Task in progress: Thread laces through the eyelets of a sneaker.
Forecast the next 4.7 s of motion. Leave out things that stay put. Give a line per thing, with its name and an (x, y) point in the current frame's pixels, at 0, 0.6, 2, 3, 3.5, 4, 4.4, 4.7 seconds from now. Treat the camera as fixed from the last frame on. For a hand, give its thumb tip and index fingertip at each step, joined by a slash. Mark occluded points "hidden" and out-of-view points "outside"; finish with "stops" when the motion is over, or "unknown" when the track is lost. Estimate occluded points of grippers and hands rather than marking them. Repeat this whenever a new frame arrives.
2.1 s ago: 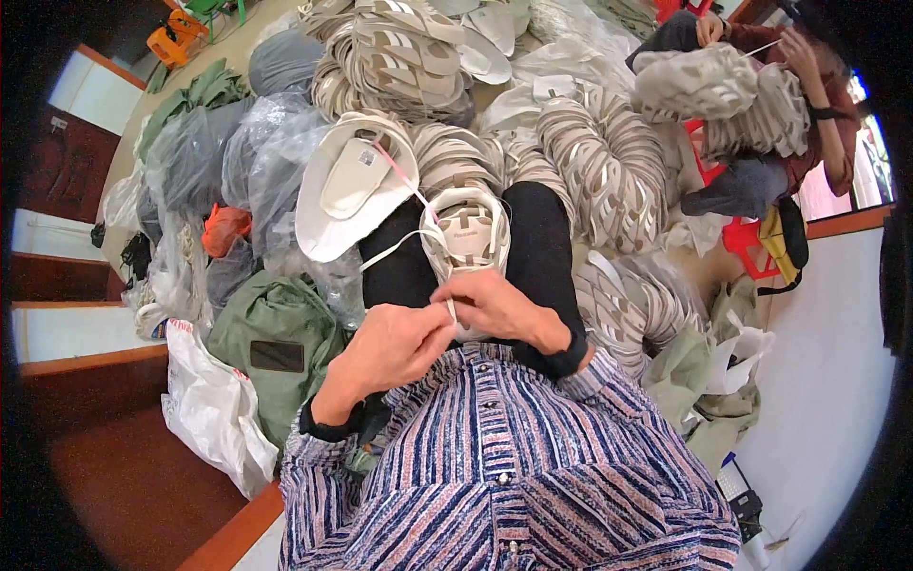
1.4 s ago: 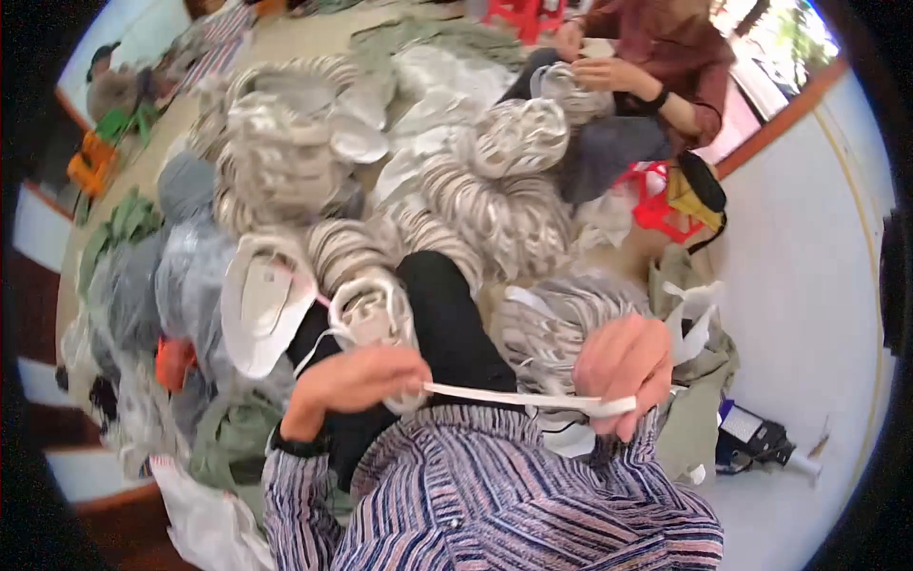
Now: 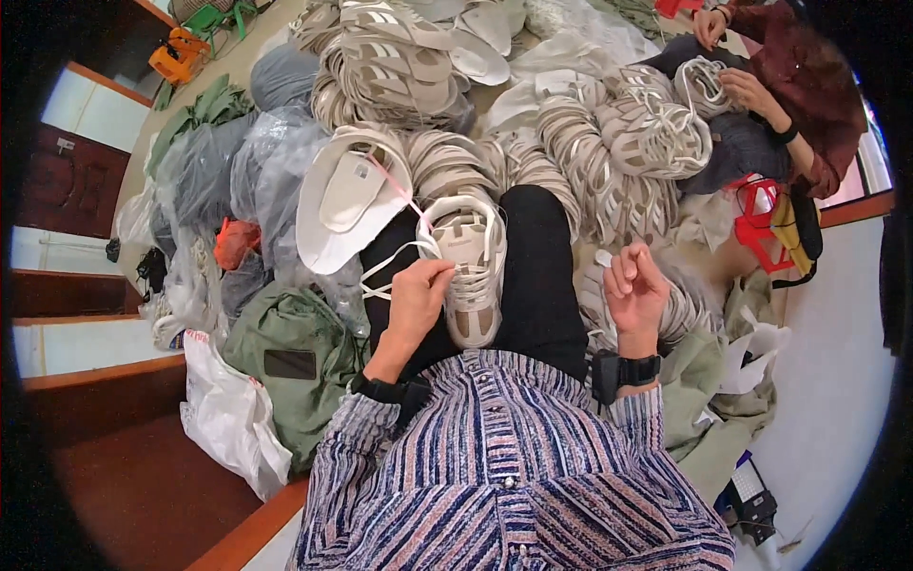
left hand: (450, 271)/(449, 264) (452, 269)/(444, 271) (434, 274)/(430, 272) (447, 268)/(443, 267) (451, 269)/(445, 266) (452, 267)/(448, 263) (444, 286)/(436, 285) (444, 384)/(456, 377)
right hand: (648, 253)/(637, 248) (597, 262)/(585, 259) (443, 239)/(449, 226) (480, 249)/(475, 235) (471, 267)/(457, 256) (465, 265)/(446, 253) (499, 268)/(481, 254) (614, 268)/(601, 243)

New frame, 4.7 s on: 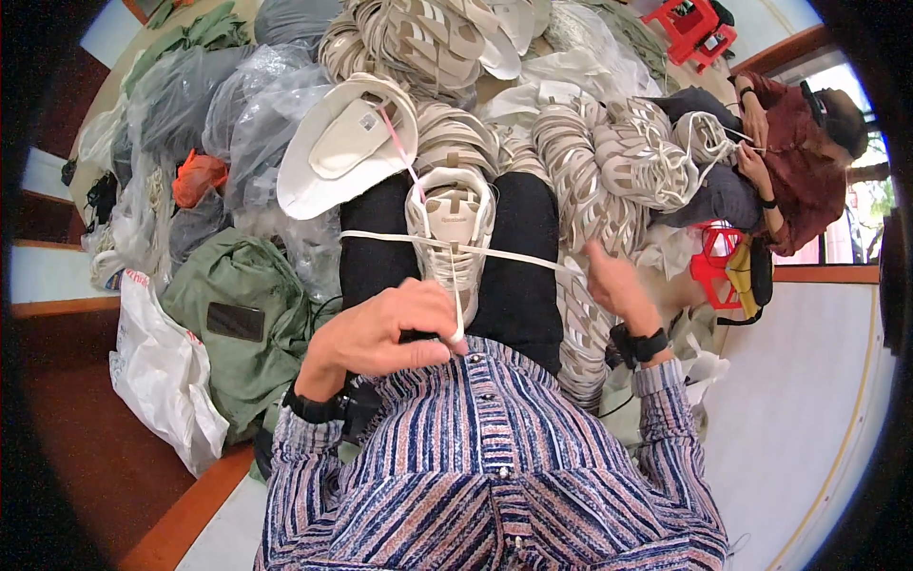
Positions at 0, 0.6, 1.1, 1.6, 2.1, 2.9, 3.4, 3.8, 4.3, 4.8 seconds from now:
left hand: (450, 359)/(460, 353) (426, 311)/(431, 298) (409, 242)/(405, 235) (416, 204)/(414, 198) (447, 209)/(450, 204) (417, 236)/(406, 237) (280, 253)/(278, 258) (211, 299)/(207, 300) (189, 322)/(181, 325) (201, 283)/(199, 280)
right hand: (594, 275)/(588, 249) (549, 247)/(558, 263) (671, 271)/(669, 284) (576, 231)/(577, 218) (486, 212)/(491, 209) (545, 234)/(557, 240) (646, 284)/(648, 286) (674, 318)/(676, 318) (666, 327)/(663, 325) (649, 279)/(647, 274)

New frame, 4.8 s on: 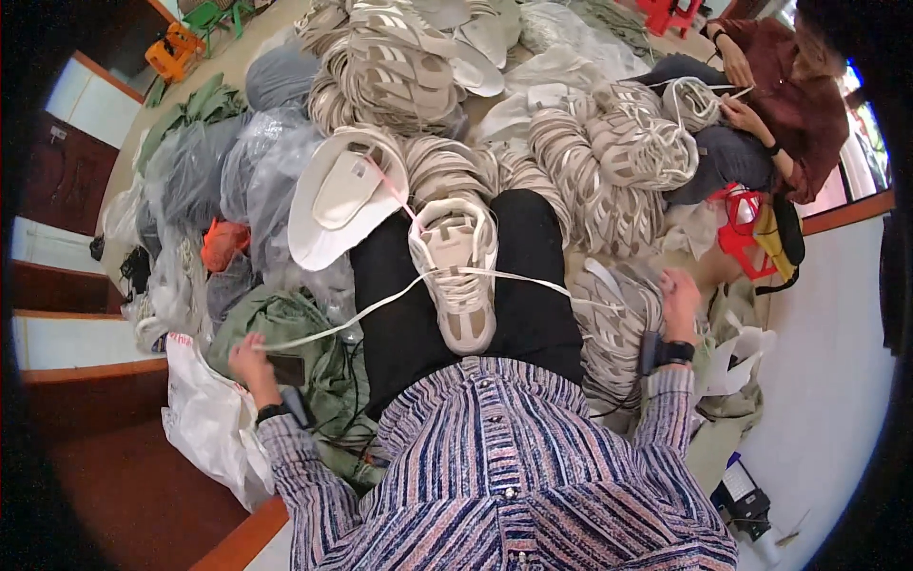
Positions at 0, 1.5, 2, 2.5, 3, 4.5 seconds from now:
left hand: (241, 335)/(239, 332) (428, 273)/(422, 270) (425, 277)/(436, 254) (429, 270)/(428, 260) (436, 265)/(424, 262) (437, 250)/(433, 237)
right hand: (675, 270)/(672, 265) (493, 271)/(497, 260) (490, 258)/(478, 252) (487, 258)/(487, 253) (452, 263)/(458, 262) (473, 249)/(474, 240)

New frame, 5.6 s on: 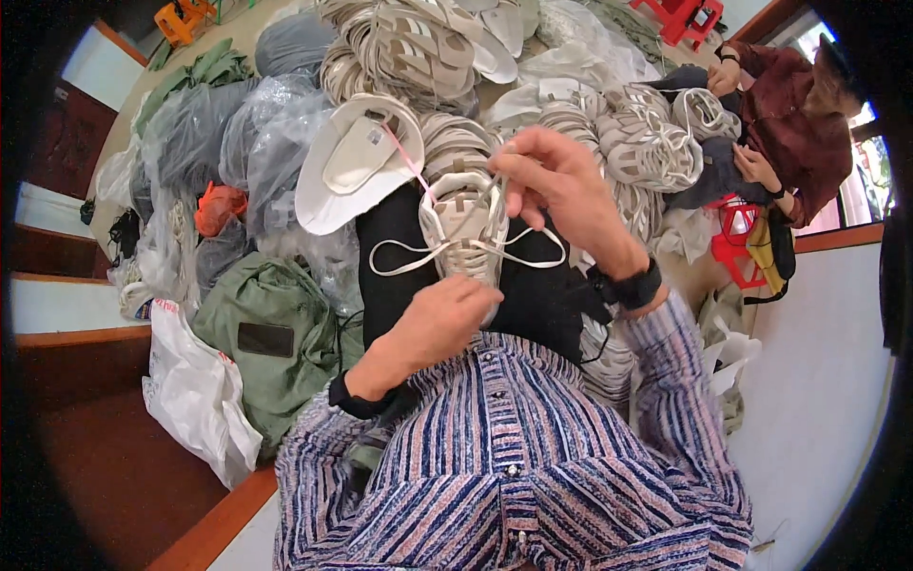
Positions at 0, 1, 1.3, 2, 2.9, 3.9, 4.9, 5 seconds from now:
white flat shoelace: (466, 250) (481, 242) (491, 244) (490, 239) (480, 238) (472, 237) (501, 231) (494, 241)
left hand: (477, 313)/(494, 297) (445, 257)/(447, 246) (448, 245)/(450, 239) (451, 260)/(448, 246) (439, 252)/(447, 269) (425, 247)/(431, 255) (439, 252)/(438, 232) (457, 268)/(459, 225)

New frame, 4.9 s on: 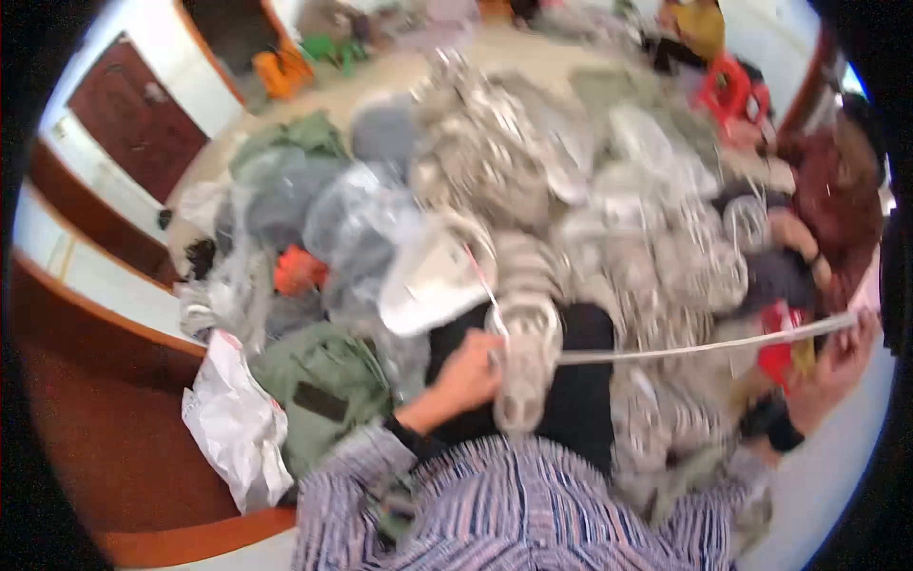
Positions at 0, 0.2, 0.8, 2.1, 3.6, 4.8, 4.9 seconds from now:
white flat shoelace: (556, 358) (549, 368) (524, 401) (526, 359) (524, 363) (506, 362) (524, 364)
left hand: (501, 365)/(503, 347) (514, 380)/(523, 343) (521, 386)/(502, 330) (502, 358)/(501, 341) (390, 371)/(381, 377) (308, 384)/(303, 377) (336, 367)/(328, 354)
right hand: (836, 323)/(854, 300) (878, 326)/(884, 295) (821, 74)/(748, 72) (550, 371)/(556, 342) (659, 361)/(664, 362) (711, 386)/(711, 380) (697, 371)/(699, 365)

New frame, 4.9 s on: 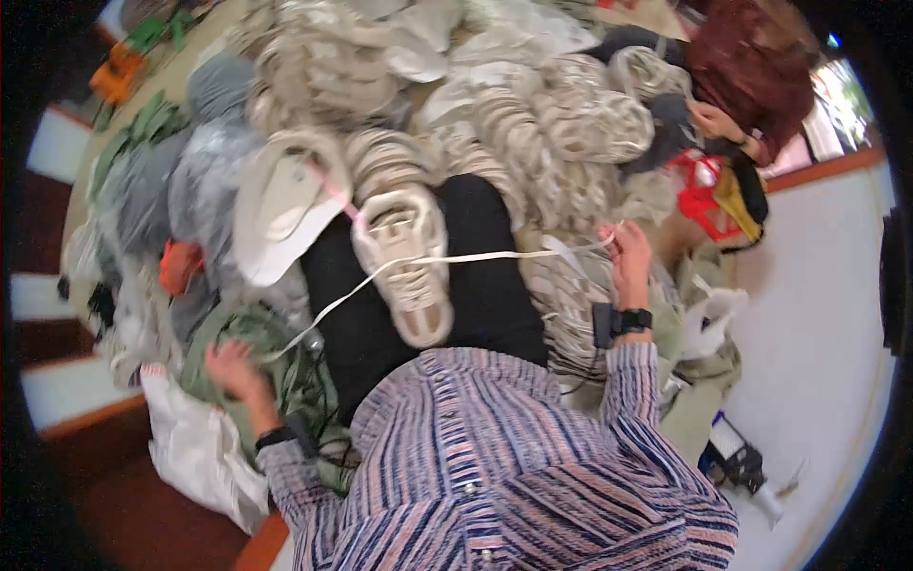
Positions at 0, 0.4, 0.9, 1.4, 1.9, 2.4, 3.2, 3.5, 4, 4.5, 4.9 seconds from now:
white flat shoelace: (411, 267) (406, 268) (408, 269) (406, 270) (408, 270) (409, 271) (399, 273) (396, 254) (394, 263) (407, 284) (376, 303)
left hand: (236, 349)/(223, 339) (367, 272)/(365, 268) (371, 265)/(365, 267) (373, 264)/(367, 265) (372, 267)/(369, 249) (369, 269)/(375, 257) (343, 153)/(363, 174) (373, 201)/(387, 198) (372, 218)/(350, 186) (388, 245)/(350, 207) (425, 332)/(436, 307)
right hand: (617, 224)/(616, 217) (452, 240)/(451, 236) (442, 253)/(446, 253) (429, 250)/(435, 247) (433, 250)/(425, 236) (432, 251)/(426, 239) (392, 141)/(398, 158) (423, 183)/(421, 180) (389, 210)/(382, 200) (393, 229)/(388, 223) (371, 102)/(366, 113)

